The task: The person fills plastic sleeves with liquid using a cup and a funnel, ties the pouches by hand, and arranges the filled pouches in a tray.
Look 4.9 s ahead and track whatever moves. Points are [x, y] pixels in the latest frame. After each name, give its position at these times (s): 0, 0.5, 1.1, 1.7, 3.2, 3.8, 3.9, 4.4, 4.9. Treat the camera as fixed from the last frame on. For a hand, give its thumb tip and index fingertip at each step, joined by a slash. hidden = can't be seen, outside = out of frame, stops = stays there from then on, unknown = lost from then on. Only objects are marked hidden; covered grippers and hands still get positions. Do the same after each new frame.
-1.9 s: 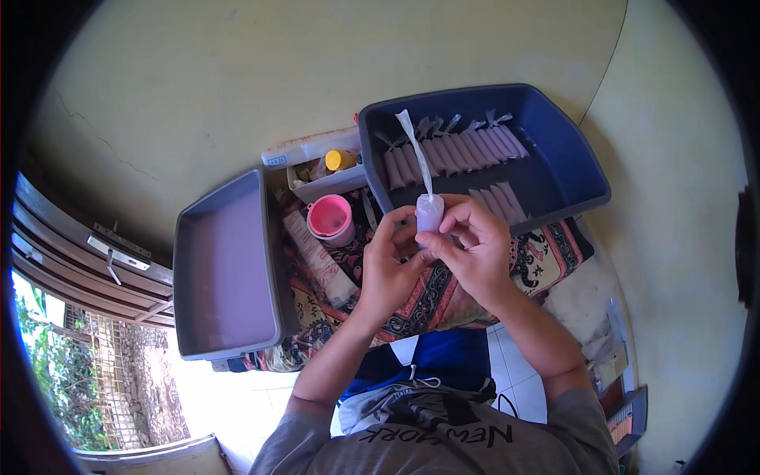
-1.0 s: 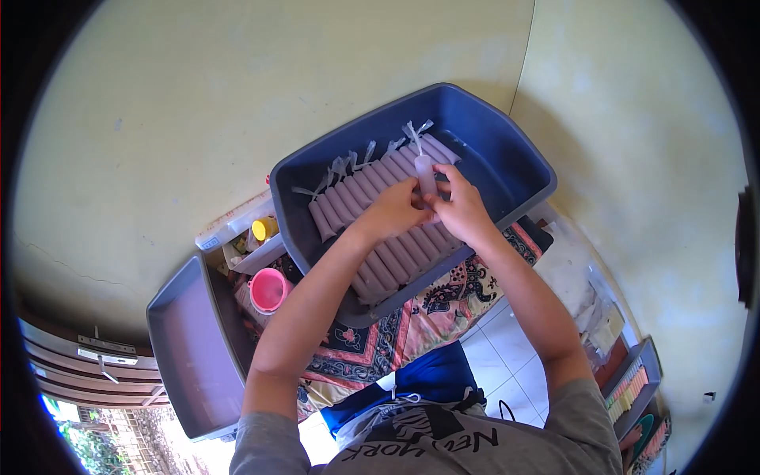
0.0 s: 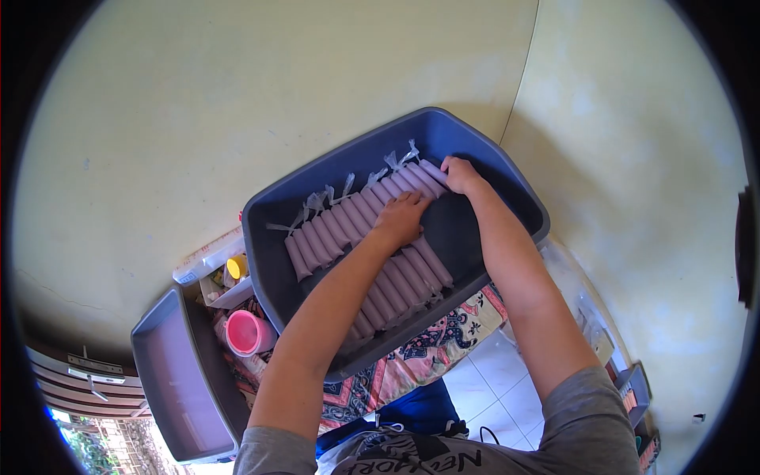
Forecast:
right hand: [447, 175]/[443, 167] [450, 176]/[442, 173] [451, 182]/[440, 174] [447, 195]/[441, 173] [299, 376]/[295, 372] [284, 399]/[275, 393] [285, 396]/[276, 390] [290, 386]/[278, 380] [284, 388]/[279, 383]

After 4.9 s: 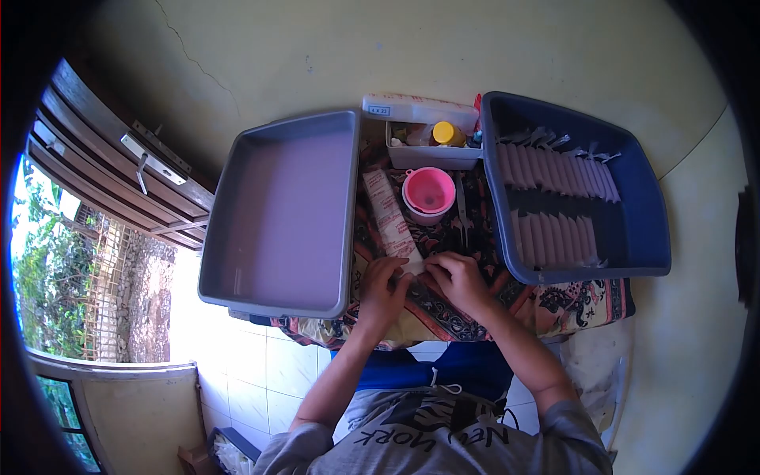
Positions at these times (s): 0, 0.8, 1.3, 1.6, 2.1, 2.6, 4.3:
clear plastic sleeve: hidden hidden hidden hidden [422, 268] [434, 270] [416, 291]
left hand: [408, 277]/[405, 261] [411, 280]/[410, 273] [416, 284]/[419, 271] [418, 286]/[423, 273] [417, 279]/[417, 264] [415, 276]/[411, 266] [411, 264]/[412, 260]
right hand: [431, 271]/[429, 264] [432, 263]/[432, 260] [431, 261]/[434, 259] [432, 259]/[435, 256] [430, 262]/[433, 258] [461, 296]/[462, 287] [426, 212]/[429, 208]

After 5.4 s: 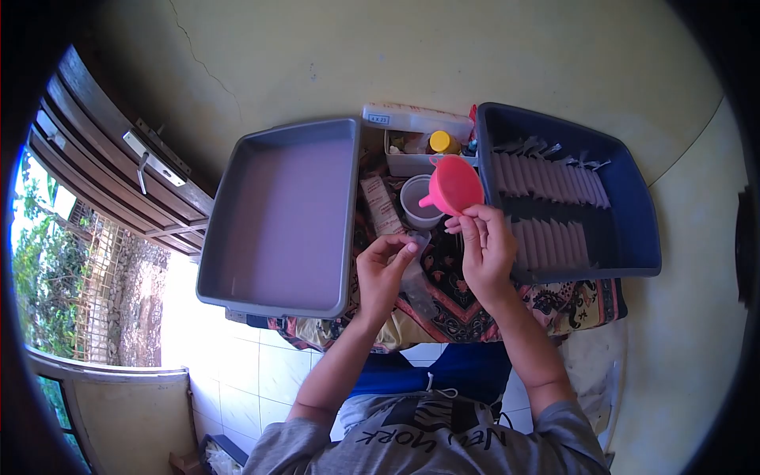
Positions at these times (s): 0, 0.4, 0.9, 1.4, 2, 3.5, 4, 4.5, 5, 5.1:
clear plastic sleeve: [414, 278] [416, 279] [417, 277] [415, 279] [418, 286] [426, 296] [437, 281] [437, 270] stops
pink funnel: [454, 188] [468, 202] [465, 204] [454, 210] [430, 224] [433, 223] [445, 206] [447, 198] stops
translucent plastic cup: [420, 202] [420, 202] [420, 202] [420, 202] [420, 202] [450, 146] [465, 134] [470, 128] stops
left hand: [414, 247]/[413, 241] [419, 240]/[416, 234] [419, 240]/[419, 234] [414, 241]/[417, 235] [428, 257]/[425, 242] [433, 266]/[433, 246] [446, 247]/[444, 229] [446, 240]/[446, 220] [444, 237]/[442, 215] [443, 237]/[441, 215]
right hand: [463, 219]/[463, 212] [491, 234]/[488, 227] [484, 233]/[482, 229] [475, 237]/[475, 232] [445, 249]/[448, 240] [479, 157]/[481, 190] [493, 148]/[501, 184] [496, 140]/[510, 175] stops

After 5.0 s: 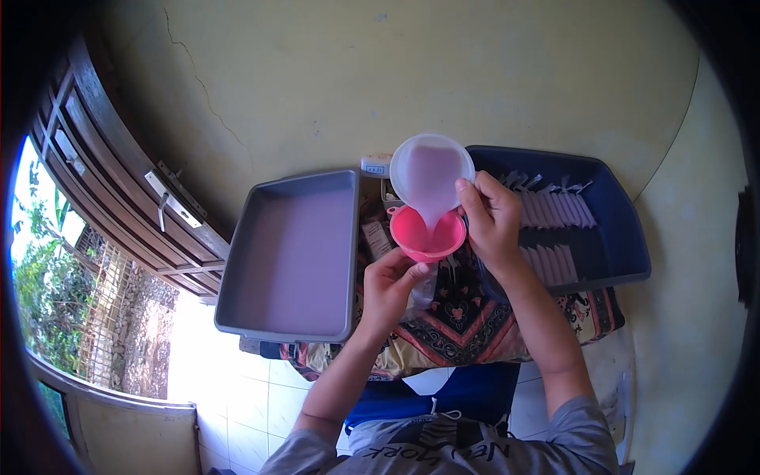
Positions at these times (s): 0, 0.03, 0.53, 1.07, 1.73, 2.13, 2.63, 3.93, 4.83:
clear plastic sleeve: [423, 291] [422, 291] [418, 293] [418, 291] [419, 293] [407, 292] [398, 289] [405, 289] [411, 286]
pink funnel: [427, 233] [427, 233] [424, 231] [423, 230] [425, 232] [402, 228] [383, 228] [428, 223] [416, 238]
translucent plastic cup: [432, 173] [432, 173] [442, 165] [440, 170] [435, 173] [446, 175] [423, 240] [415, 253] [415, 253]
left hand: [429, 265]/[427, 247] [428, 264]/[427, 247] [425, 266]/[424, 250] [423, 266]/[423, 249] [425, 268]/[424, 251] [410, 265]/[408, 249] [394, 261]/[391, 245] [406, 264]/[403, 253] [406, 262]/[406, 246]
right hand: [459, 180]/[473, 206] [459, 180]/[473, 205] [469, 173]/[474, 202] [468, 176]/[474, 205] [461, 182]/[473, 211] [465, 186]/[469, 212] [432, 242]/[432, 258] [441, 249]/[451, 226] [412, 271]/[417, 257]

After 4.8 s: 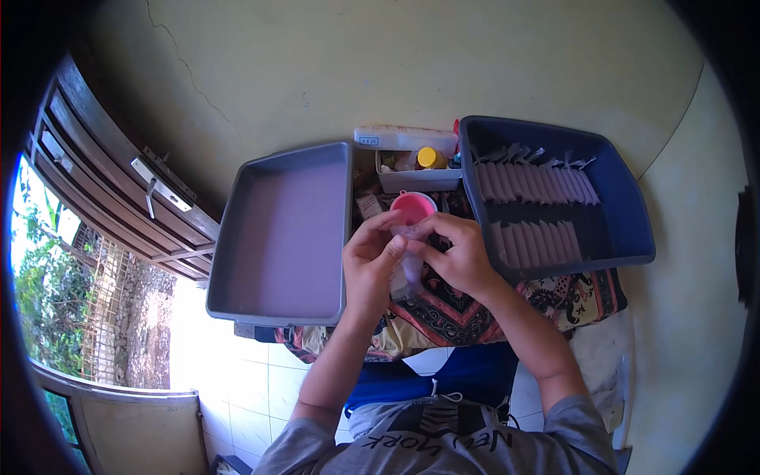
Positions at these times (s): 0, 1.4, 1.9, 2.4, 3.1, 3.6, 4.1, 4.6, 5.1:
clear plastic sleeve: [410, 264] [435, 268] [430, 276] [425, 278] [423, 286] stops
left hand: [404, 238]/[403, 220] [438, 265]/[419, 255] [432, 265]/[411, 255] [432, 283]/[422, 260] [423, 287]/[416, 272] [434, 284]/[420, 268] [430, 272]/[417, 259] [428, 274]/[416, 263] [426, 281]/[418, 263]
right hand: [410, 247]/[415, 232] [436, 242]/[437, 238] [441, 255]/[428, 245] [443, 273]/[443, 267] [445, 280]/[453, 293] [452, 258]/[442, 269] [435, 267]/[438, 265] [442, 259]/[434, 264] [431, 275]/[436, 272]

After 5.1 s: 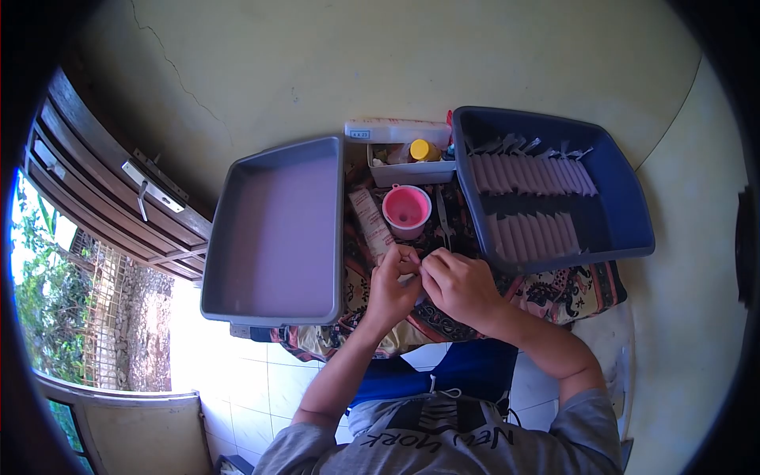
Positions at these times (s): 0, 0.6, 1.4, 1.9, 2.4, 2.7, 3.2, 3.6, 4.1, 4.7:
left hand: [421, 277]/[412, 259] [427, 284]/[423, 269] [431, 282]/[413, 266] [428, 276]/[408, 261] [430, 281]/[418, 270] [429, 279]/[421, 266] [427, 281]/[425, 273] stops
right hand: [425, 272]/[430, 268] [431, 274]/[434, 270] [436, 285]/[442, 280] [438, 282]/[441, 277] [435, 280]/[441, 269] [436, 271]/[441, 262] [436, 280]/[440, 268] [442, 271]/[442, 259] [438, 277]/[440, 264] [439, 274]/[431, 266]

